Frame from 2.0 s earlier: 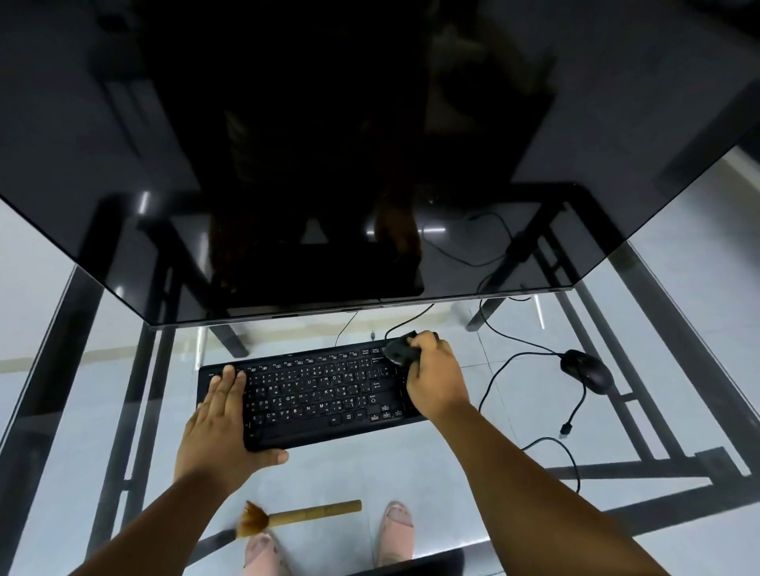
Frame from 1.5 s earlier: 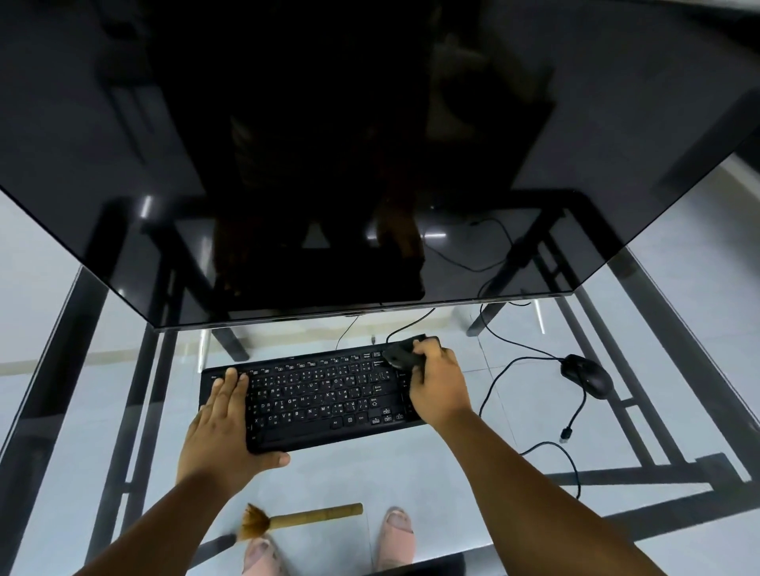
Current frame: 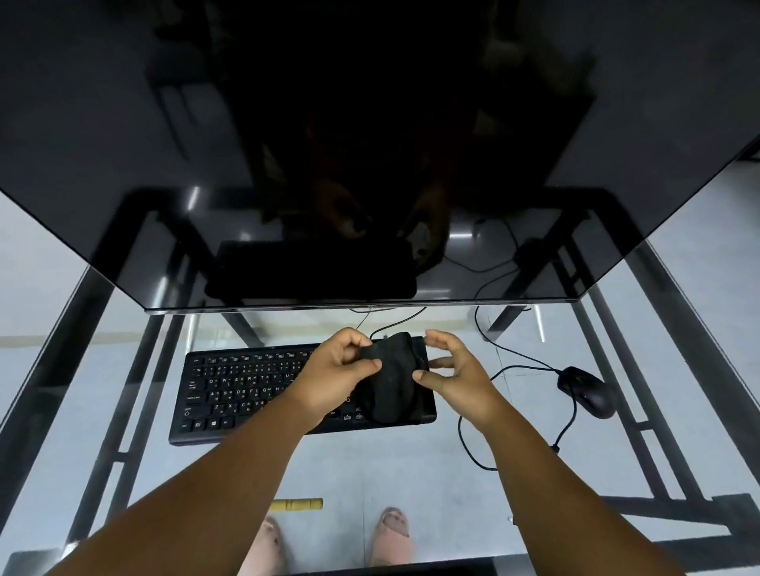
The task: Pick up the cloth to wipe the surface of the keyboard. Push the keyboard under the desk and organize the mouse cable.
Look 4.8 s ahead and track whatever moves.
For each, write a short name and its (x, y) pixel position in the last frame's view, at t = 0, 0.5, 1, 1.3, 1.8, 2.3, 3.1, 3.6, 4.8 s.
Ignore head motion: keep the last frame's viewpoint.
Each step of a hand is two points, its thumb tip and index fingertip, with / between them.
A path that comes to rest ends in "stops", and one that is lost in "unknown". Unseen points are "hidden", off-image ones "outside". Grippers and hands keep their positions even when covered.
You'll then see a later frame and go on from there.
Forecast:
black cloth: (391, 378) (297, 404) (185, 469) (159, 499) (227, 509) (229, 503) (222, 481) stops
black keyboard: (297, 388) (297, 388) (297, 388) (297, 388) (297, 388) (297, 388) (296, 390) (301, 386) (310, 341)
wooden-handled brush: (279, 505) (279, 505) (279, 505) (267, 500) (319, 487) (302, 494) (298, 473) stops
left hand: (377, 364)/(372, 355) (284, 406)/(287, 364) (183, 460)/(200, 436) (157, 479)/(177, 461) (230, 509)/(246, 477) (230, 496)/(214, 472) (230, 412)/(177, 399) (238, 432)/(186, 380) (240, 379)/(205, 331)
right hand: (414, 372)/(422, 336) (322, 389)/(325, 371) (257, 454)/(252, 439) (256, 521)/(257, 496) (297, 508)/(317, 499) (276, 505)/(305, 495) (355, 424)/(405, 352) (376, 433)/(413, 355) (378, 377)/(411, 314)

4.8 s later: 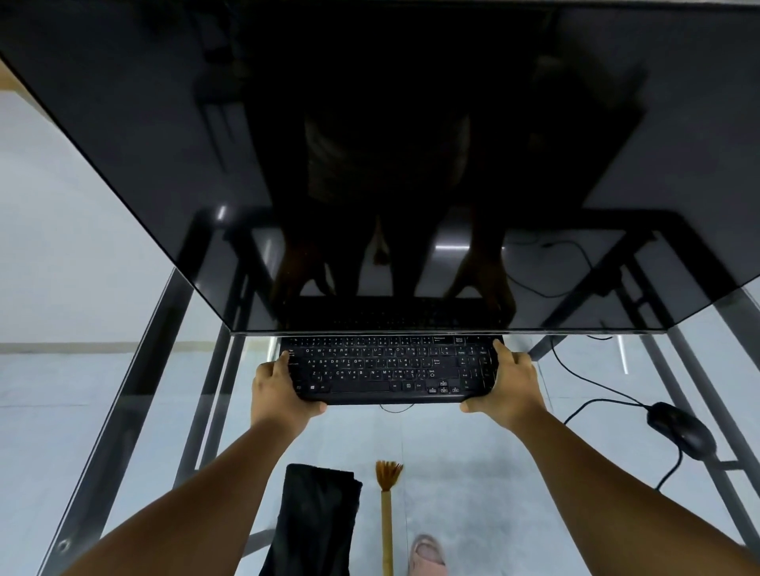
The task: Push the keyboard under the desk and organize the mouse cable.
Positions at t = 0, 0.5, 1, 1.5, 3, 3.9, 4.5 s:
black computer mouse: (680, 430) (680, 430) (680, 430) (681, 422) (618, 353) (628, 374) (628, 374)
black USB cable: (574, 414) (574, 414) (574, 414) (574, 414) (574, 414) (494, 455) (504, 365)
left hand: (322, 404)/(286, 353) (335, 394)/(299, 355) (482, 393)/(455, 349) (515, 396)/(483, 355) (504, 395)/(471, 351) (522, 443)/(512, 426) (510, 443)/(517, 446)
right hand: (460, 406)/(490, 342) (460, 403)/(499, 347) (599, 402)/(600, 359) (680, 440)/(672, 401) (574, 358)/(598, 359) (568, 415)/(566, 412) (595, 369)/(593, 368)

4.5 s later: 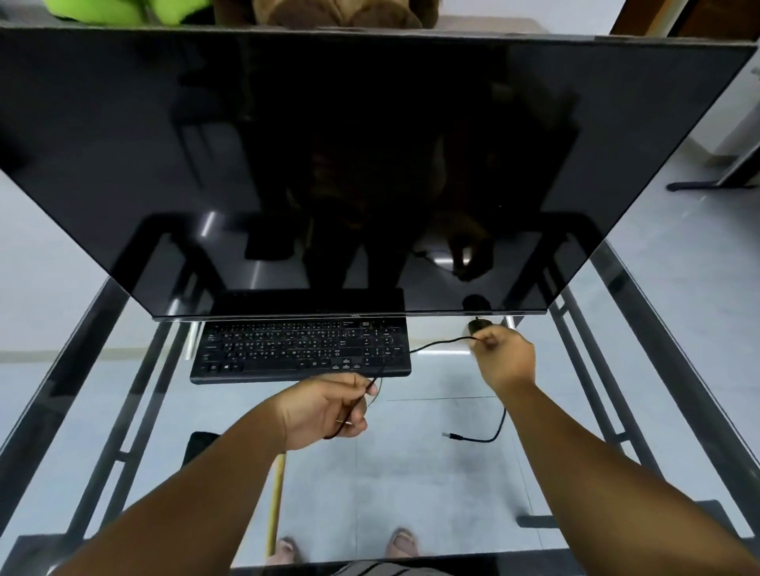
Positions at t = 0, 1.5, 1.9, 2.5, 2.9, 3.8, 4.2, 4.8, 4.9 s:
black USB cable: (416, 349) (335, 374) (357, 362) (327, 349) (328, 370) (344, 381) (337, 380) (348, 372) (348, 368)
left hand: (366, 394)/(376, 398) (287, 337)/(285, 327) (357, 382)/(389, 389) (298, 311)/(329, 307) (275, 321)/(286, 316) (351, 367)/(380, 389) (344, 344)/(343, 363) (350, 341)/(349, 358) (351, 338)/(348, 354)
right hand: (476, 343)/(472, 342) (394, 389)/(390, 387) (394, 306)/(391, 307) (399, 362)/(394, 379) (391, 406)/(380, 420) (394, 319)/(388, 335) (401, 355)/(397, 357) (407, 341)/(406, 342) (402, 342)/(401, 341)

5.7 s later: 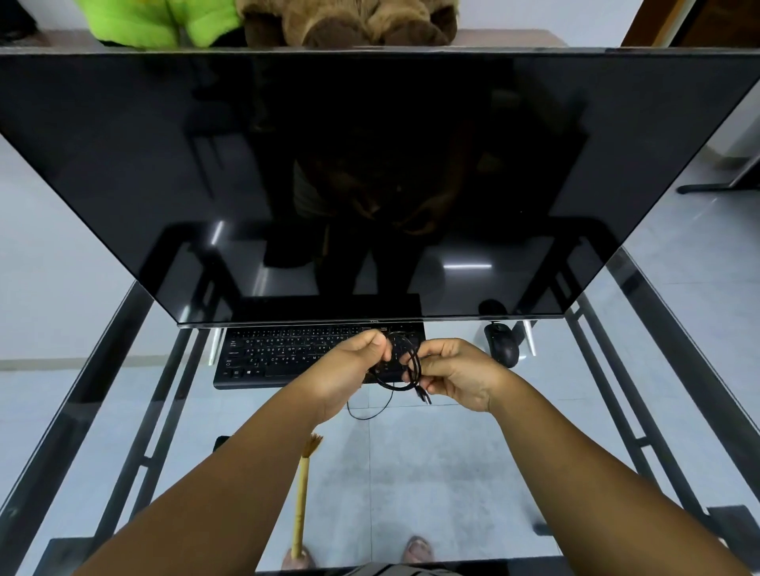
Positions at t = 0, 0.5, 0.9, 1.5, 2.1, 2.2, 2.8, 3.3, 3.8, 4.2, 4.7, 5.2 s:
black USB cable: (397, 363) (392, 360) (392, 366) (397, 368) (404, 350) (403, 347) (399, 344) (400, 348) (406, 346) (429, 351) (454, 366) (453, 353)
left hand: (384, 336)/(386, 362) (371, 336)/(381, 357) (370, 349)/(386, 364) (372, 352)/(387, 362) (395, 367)/(389, 339) (417, 390)/(390, 336) (403, 379)/(385, 331) (381, 369)/(386, 340) (385, 346)/(375, 323) (416, 349)/(397, 332) (451, 365)/(438, 350) (449, 346)/(433, 332)
right hand: (411, 368)/(405, 366) (404, 368)/(402, 361) (412, 366)/(405, 369) (416, 365)/(406, 354) (422, 350)/(417, 345) (421, 347)/(417, 343) (418, 344)/(415, 339) (420, 351)/(416, 347) (425, 351)/(425, 346) (447, 354)/(447, 355) (479, 366)/(477, 366) (473, 400)/(480, 368)

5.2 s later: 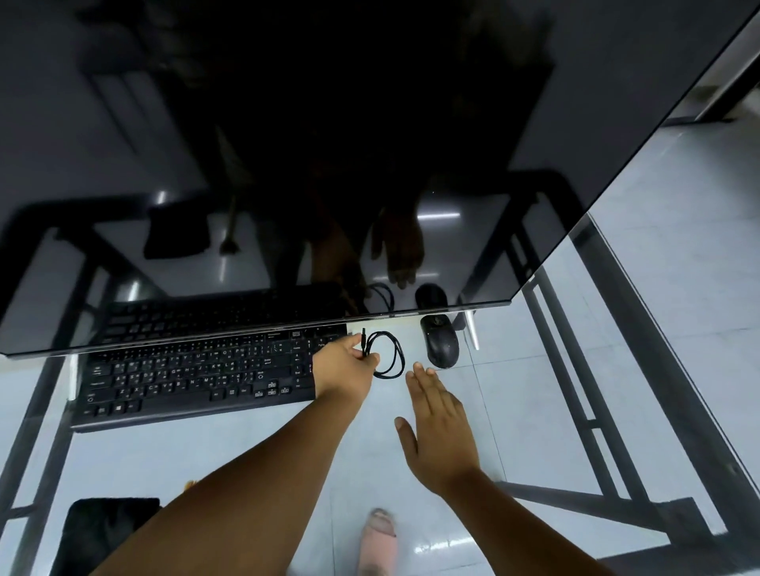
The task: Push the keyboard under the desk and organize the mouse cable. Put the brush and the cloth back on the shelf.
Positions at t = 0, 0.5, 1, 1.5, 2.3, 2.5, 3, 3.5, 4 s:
black cloth: (101, 531) (101, 531) (101, 531) (101, 531) outside (105, 557) outside outside hidden
left hand: (375, 351)/(358, 332) (368, 352)/(357, 335) (362, 341)/(354, 332) (230, 402)/(240, 393) (103, 560)/(79, 560) (99, 534)/(89, 523) outside unknown
right hand: (403, 415)/(412, 373) (399, 415)/(412, 374) (400, 414)/(412, 373) (338, 441)/(342, 413) (174, 537)/(187, 552) (179, 514)/(193, 521) (72, 393)/(101, 403) outside unknown

